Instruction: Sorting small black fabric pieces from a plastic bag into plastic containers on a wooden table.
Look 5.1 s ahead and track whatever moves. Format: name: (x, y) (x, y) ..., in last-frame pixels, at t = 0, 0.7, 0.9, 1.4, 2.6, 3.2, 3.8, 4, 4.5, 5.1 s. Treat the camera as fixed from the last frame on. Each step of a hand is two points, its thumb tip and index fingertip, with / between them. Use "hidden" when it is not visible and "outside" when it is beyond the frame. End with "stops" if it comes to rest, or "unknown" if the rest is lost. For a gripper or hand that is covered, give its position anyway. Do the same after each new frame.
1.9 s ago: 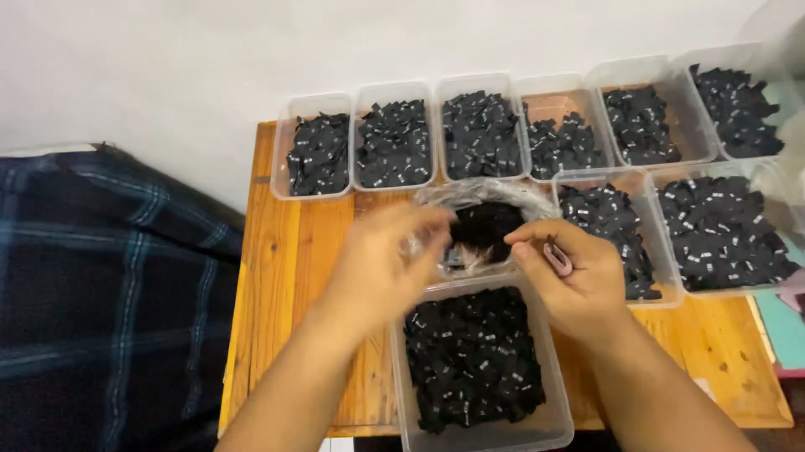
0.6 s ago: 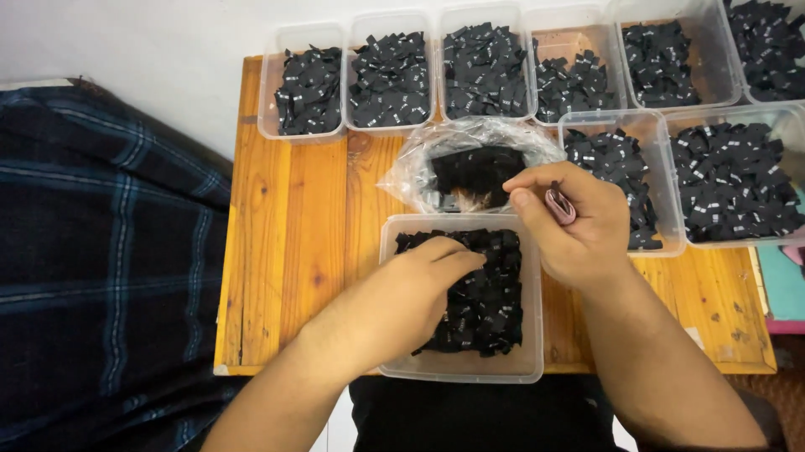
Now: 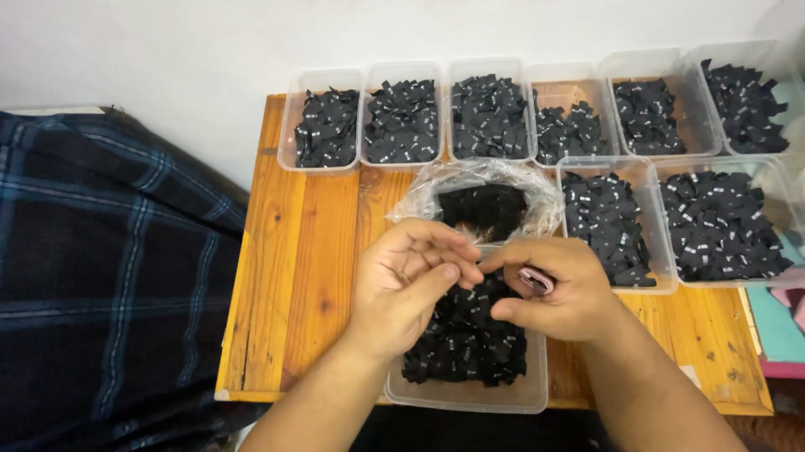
pink thread snips: (536, 280) (544, 259) (564, 255) (594, 251) (584, 249) (583, 248) (587, 237) (581, 239) stops
small black fabric label: hidden (495, 245) (502, 242) (533, 243) (528, 240) (520, 245) (521, 235) (517, 237) stops
left hand: (458, 266)/(461, 236) (486, 249)/(487, 240) (486, 250)/(491, 240) (518, 259)/(527, 242) (497, 248)/(515, 233) (514, 252)/(511, 228) (505, 235)/(501, 211) (511, 237)/(505, 209) (508, 234)/(505, 216) (502, 234)/(501, 215)
right hand: (482, 304)/(487, 268) (496, 242)/(500, 233) (525, 244)/(518, 237) (545, 241)/(542, 241) (538, 243)/(536, 245) (537, 242)/(531, 241) (538, 229)/(535, 231) (531, 230)/(532, 227) (531, 228)/(530, 223) (525, 227)/(525, 220)

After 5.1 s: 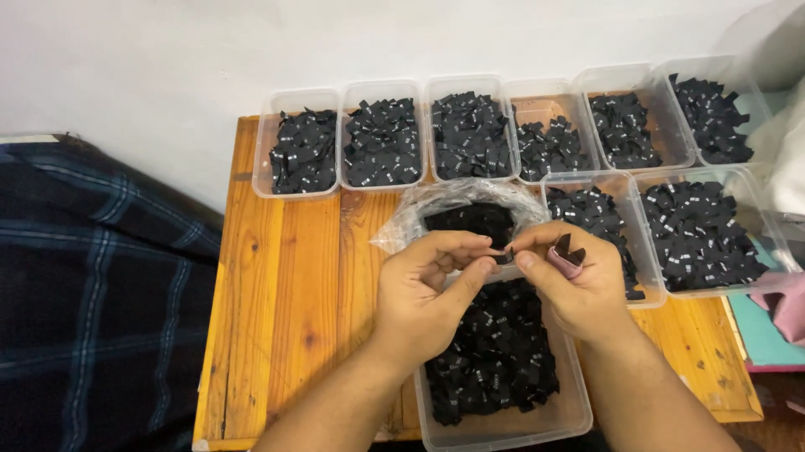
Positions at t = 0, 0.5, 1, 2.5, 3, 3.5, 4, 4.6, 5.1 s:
pink thread snips: (565, 256) (589, 246) (590, 250) (542, 282) (536, 272) (540, 269) stops
left hand: (491, 260)/(489, 241) (433, 159)/(437, 144) (473, 197)/(489, 179) (483, 280)/(482, 272) (481, 281)/(482, 278) (484, 280)/(481, 275) (483, 282)/(480, 278) (471, 276)/(466, 267) (483, 276)/(484, 258)
right hand: (513, 249)/(512, 243) (540, 237)/(530, 235) (543, 236)/(535, 233) (492, 303)/(490, 267) (484, 280)/(485, 273) (494, 274)/(501, 281) (493, 276)/(493, 279) (501, 272)/(501, 277) (495, 270)/(500, 273)

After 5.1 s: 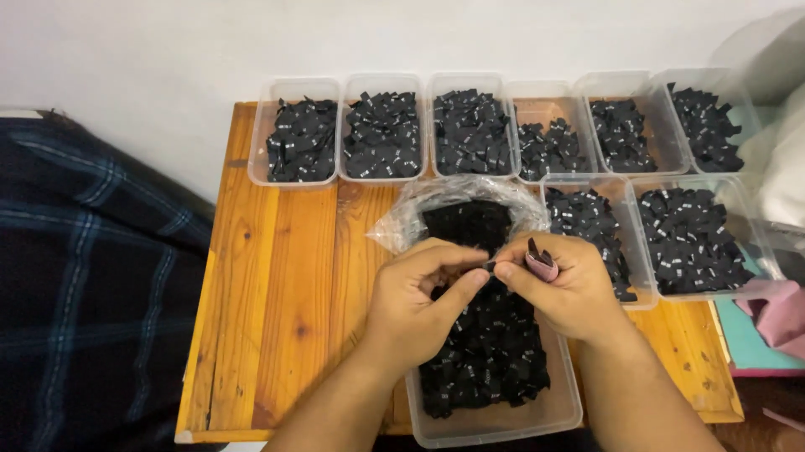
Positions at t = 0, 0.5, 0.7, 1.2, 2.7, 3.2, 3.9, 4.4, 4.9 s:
pink thread snips: (541, 261) (536, 261) (534, 260) (495, 257) (487, 263) stops
small black fabric label: (489, 266) (487, 266) (481, 257) (455, 244) (460, 252) stops
left hand: (484, 272)/(485, 254) (485, 269)/(481, 263) (473, 260)/(473, 255) (447, 243)/(444, 242) (459, 251)/(462, 249) stops
right hand: (495, 266)/(500, 270) (494, 266)/(496, 272) (497, 257)/(492, 257) (498, 269)/(484, 267) stops

